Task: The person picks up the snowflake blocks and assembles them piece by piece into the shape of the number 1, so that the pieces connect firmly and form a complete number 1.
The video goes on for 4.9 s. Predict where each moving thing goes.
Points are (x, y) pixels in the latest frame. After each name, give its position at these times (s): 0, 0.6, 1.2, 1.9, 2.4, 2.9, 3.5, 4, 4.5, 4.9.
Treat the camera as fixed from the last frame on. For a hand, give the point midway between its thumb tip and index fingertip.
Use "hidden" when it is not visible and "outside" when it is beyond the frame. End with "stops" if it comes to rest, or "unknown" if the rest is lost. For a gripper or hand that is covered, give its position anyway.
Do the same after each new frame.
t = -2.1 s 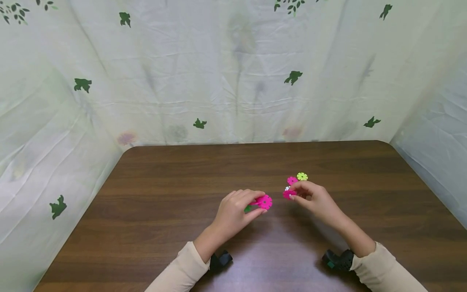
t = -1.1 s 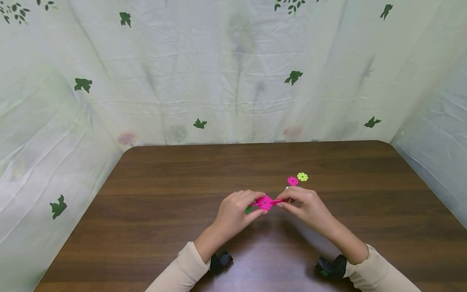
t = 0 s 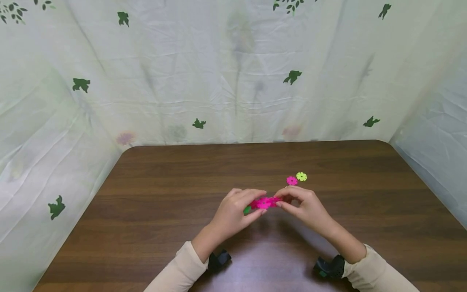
pink snowflake block: (275, 201) (270, 205) (266, 203) stops
white snowflake block: (288, 189) (288, 189) (288, 189) (288, 189) (289, 192) (287, 191) (277, 198) (275, 199) stops
right hand: (269, 202) (266, 204) (271, 196) (282, 190) (282, 192) (280, 191) (272, 200) (270, 203) stops

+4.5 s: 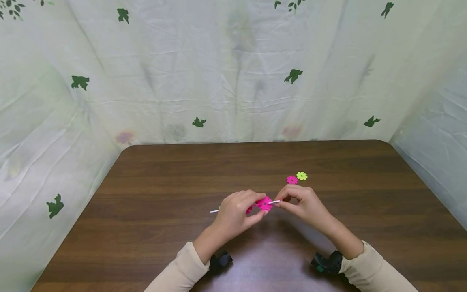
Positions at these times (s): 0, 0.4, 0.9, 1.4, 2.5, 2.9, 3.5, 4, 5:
pink snowflake block: (265, 204) (264, 202) (263, 201) (262, 205) (256, 203) stops
white snowflake block: (274, 202) (275, 199) (274, 200) (272, 203) (265, 202) (265, 203) (266, 203) (265, 203) (263, 202)
pink snowflake block: (292, 179) (292, 179) (292, 179) (292, 179) (292, 179) (292, 179) (292, 180) (293, 184) (282, 191)
right hand: (269, 204) (270, 203) (269, 201) (267, 202) (280, 183) (286, 181) (285, 182) (286, 183) (276, 190)

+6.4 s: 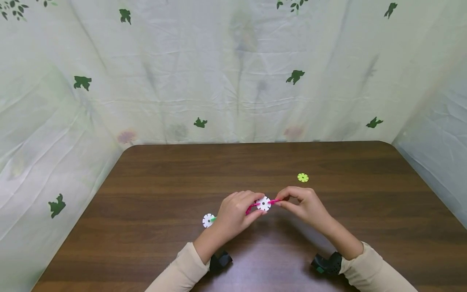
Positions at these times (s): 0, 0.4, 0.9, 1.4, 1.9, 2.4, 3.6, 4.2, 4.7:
pink snowflake block: (275, 201) (274, 202) (274, 200) (273, 203) (269, 205) (266, 203) stops
right hand: (270, 204) (269, 204) (270, 204) (268, 203) (264, 204) (281, 182) (295, 177) (296, 181) (292, 180)

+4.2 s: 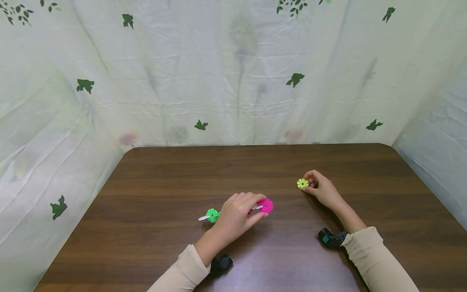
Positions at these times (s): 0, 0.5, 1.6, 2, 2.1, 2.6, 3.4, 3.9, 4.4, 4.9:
chain of interlocked snowflake blocks: (250, 211) (250, 210) (248, 210) (249, 210) (248, 211) (248, 213) (251, 213) (253, 206) (259, 204) (266, 205)
pink snowflake block: hidden hidden hidden hidden hidden hidden (252, 212) (261, 203) (267, 199) (269, 195)
white snowflake block: (257, 208) (256, 207) (254, 205) (255, 206) (255, 206) (254, 208) (258, 207) (269, 199) (274, 194) (274, 186)
pink snowflake block: (266, 206) (265, 205) (263, 202) (264, 204) (263, 204) (263, 206) (268, 204) (278, 195) (282, 188) (277, 177)
yellow snowflake block: (303, 184) (298, 181) (276, 200) (275, 201) (273, 201) (272, 203) (277, 201) (287, 191) (291, 183) (282, 169)
left hand: (260, 206) (259, 205) (258, 204) (258, 205) (258, 205) (258, 207) (260, 207) (252, 203) (246, 204) (257, 203)
right hand: (296, 183) (292, 182) (272, 202) (271, 203) (271, 204) (266, 205) (264, 203) (274, 194) (277, 186) (273, 169)

